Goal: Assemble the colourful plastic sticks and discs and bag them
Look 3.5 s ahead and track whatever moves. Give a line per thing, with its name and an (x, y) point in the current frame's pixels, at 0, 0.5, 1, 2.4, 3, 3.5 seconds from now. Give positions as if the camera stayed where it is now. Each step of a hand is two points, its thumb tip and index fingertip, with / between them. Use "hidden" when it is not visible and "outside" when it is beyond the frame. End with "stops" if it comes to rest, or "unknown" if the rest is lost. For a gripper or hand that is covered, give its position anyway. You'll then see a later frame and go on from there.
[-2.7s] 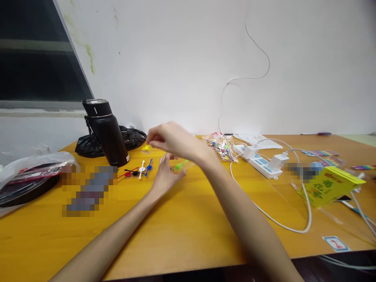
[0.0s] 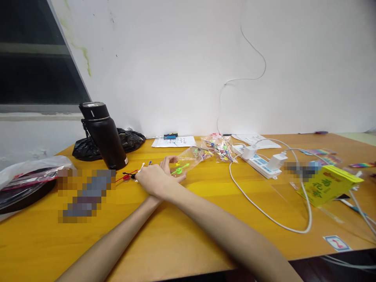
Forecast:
clear plastic zip bag: hidden (187, 159) (177, 169) (179, 158) (177, 160) (177, 162)
blue stick with disc: (150, 163) (152, 158) (153, 152) (185, 152) (183, 161) (180, 164)
right hand: (160, 176)/(160, 167) (154, 177)/(155, 169) (160, 146)/(156, 147) (193, 143)/(188, 144) (191, 150)/(186, 151) (189, 154)/(184, 156)

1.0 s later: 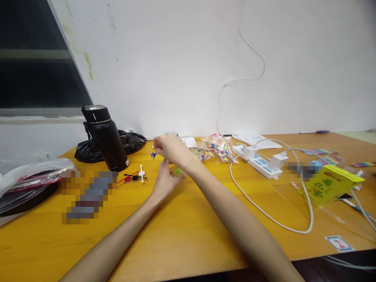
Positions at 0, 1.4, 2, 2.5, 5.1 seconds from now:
clear plastic zip bag: (178, 170) (180, 159) (177, 162) (177, 163) hidden
blue stick with disc: (154, 154) (185, 153) (183, 162) (180, 166) hidden
white stick with disc: (142, 173) (142, 173) (142, 173) (142, 173) (147, 148)
right hand: (160, 148)/(156, 149) (193, 145)/(188, 145) (191, 152)/(187, 152) (190, 156)/(184, 158) (158, 140)/(151, 142)

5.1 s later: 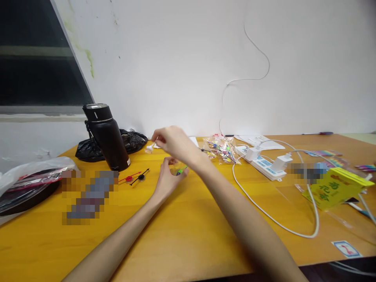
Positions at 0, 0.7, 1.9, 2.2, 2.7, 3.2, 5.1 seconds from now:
clear plastic zip bag: hidden (185, 157) (179, 166) (179, 165) (182, 161) (186, 161) (181, 170)
white stick with disc: (150, 148) hidden (180, 168) (178, 170) (179, 166) hidden hidden
black stick with disc: (141, 177) (141, 177) (141, 177) (141, 177) (141, 177) (141, 177) (151, 159)
right hand: (161, 140)/(154, 142) (208, 129)/(204, 131) (188, 161)/(183, 162) (185, 160)/(181, 162) (184, 148)/(181, 151) (193, 142)/(190, 146) (145, 154)/(144, 155)

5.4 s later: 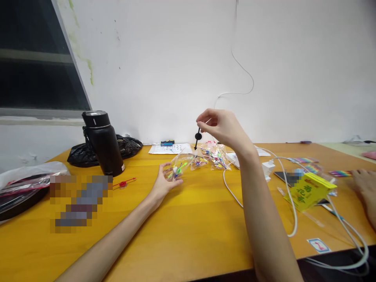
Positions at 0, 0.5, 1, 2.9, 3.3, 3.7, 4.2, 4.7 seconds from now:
clear plastic zip bag: (180, 165) (179, 165) (179, 165) (172, 176) (178, 165) (177, 166) (177, 167) (176, 169)
black stick with disc: (198, 136) (187, 151) (180, 161) hidden (175, 165) (176, 165) (176, 165) hidden
red stick with disc: (123, 184) (123, 184) (123, 184) (141, 168) (192, 142) (184, 155) (181, 159) (179, 162)
right hand: (198, 125)/(197, 125) (191, 145)/(191, 146) (189, 148)/(187, 150) (138, 170)/(137, 171) (193, 139)/(194, 137) (188, 155)/(184, 155) (188, 154)/(184, 155) (185, 159)/(181, 162)

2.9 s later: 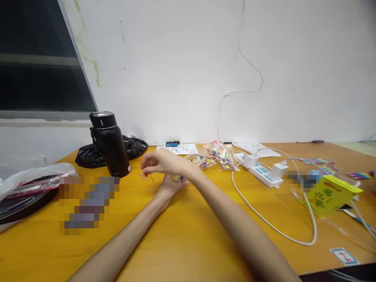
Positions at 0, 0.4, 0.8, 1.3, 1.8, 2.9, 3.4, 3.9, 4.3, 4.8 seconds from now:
clear plastic zip bag: (179, 178) (185, 167) (184, 168) (184, 168) (183, 171) (189, 183) (191, 189) (191, 190) (190, 189) (188, 190)
green stick with disc: hidden (185, 171) (186, 172) (186, 171) hidden hidden (189, 181) (188, 183) (186, 192) (185, 193)
blue stick with disc: hidden hidden hidden hidden hidden (189, 196) (199, 198) (198, 199) (196, 198) (194, 198)
red stick with disc: (147, 170) (201, 142) (193, 156) (190, 161) (188, 164) (193, 173) (193, 175) (193, 182) (193, 186) (190, 186)
left hand: (189, 181)/(177, 166) (190, 181)/(179, 166) (191, 182)/(180, 166) (191, 181)/(181, 164) (191, 182)/(182, 164) (189, 182)/(188, 168) (194, 186)/(193, 173) (194, 186)/(192, 170) (186, 171)/(188, 167) (185, 170)/(188, 169)
right hand: (145, 172)/(144, 172) (202, 139)/(202, 137) (196, 156)/(192, 156) (196, 156)/(192, 156) (193, 160)/(189, 164) (200, 164)/(195, 166) (200, 164)/(193, 167) (194, 167)/(190, 174) (200, 160)/(196, 164) (197, 173)/(198, 176)

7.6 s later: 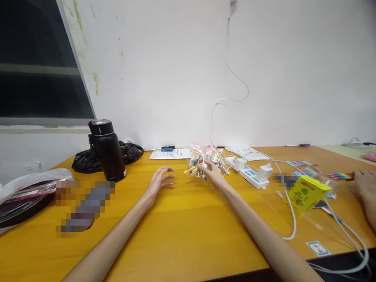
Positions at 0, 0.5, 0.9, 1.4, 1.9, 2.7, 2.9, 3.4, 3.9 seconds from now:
clear plastic zip bag: (197, 162) (204, 152) (201, 154) (193, 160) (193, 160) (206, 152) (203, 156) (203, 158) (208, 158)
yellow stick with disc: (194, 168) (198, 161) (201, 157) (191, 170) (192, 166) (206, 154) hidden hidden hidden
left hand: (167, 167)/(171, 170) (172, 169)/(175, 171) (176, 174)/(176, 173) (186, 180)/(186, 182) (183, 178)/(183, 184) (185, 186)/(185, 194) (183, 186)/(184, 193) (184, 187)/(184, 194) (185, 193)/(186, 198)
right hand: (198, 165)/(199, 162) (207, 150)/(211, 146) (205, 153)/(204, 152) (198, 164)/(199, 153) (196, 164)/(199, 154) (210, 149)/(215, 144) (206, 153)/(208, 151) (206, 155)/(205, 150) (203, 194)/(197, 196)

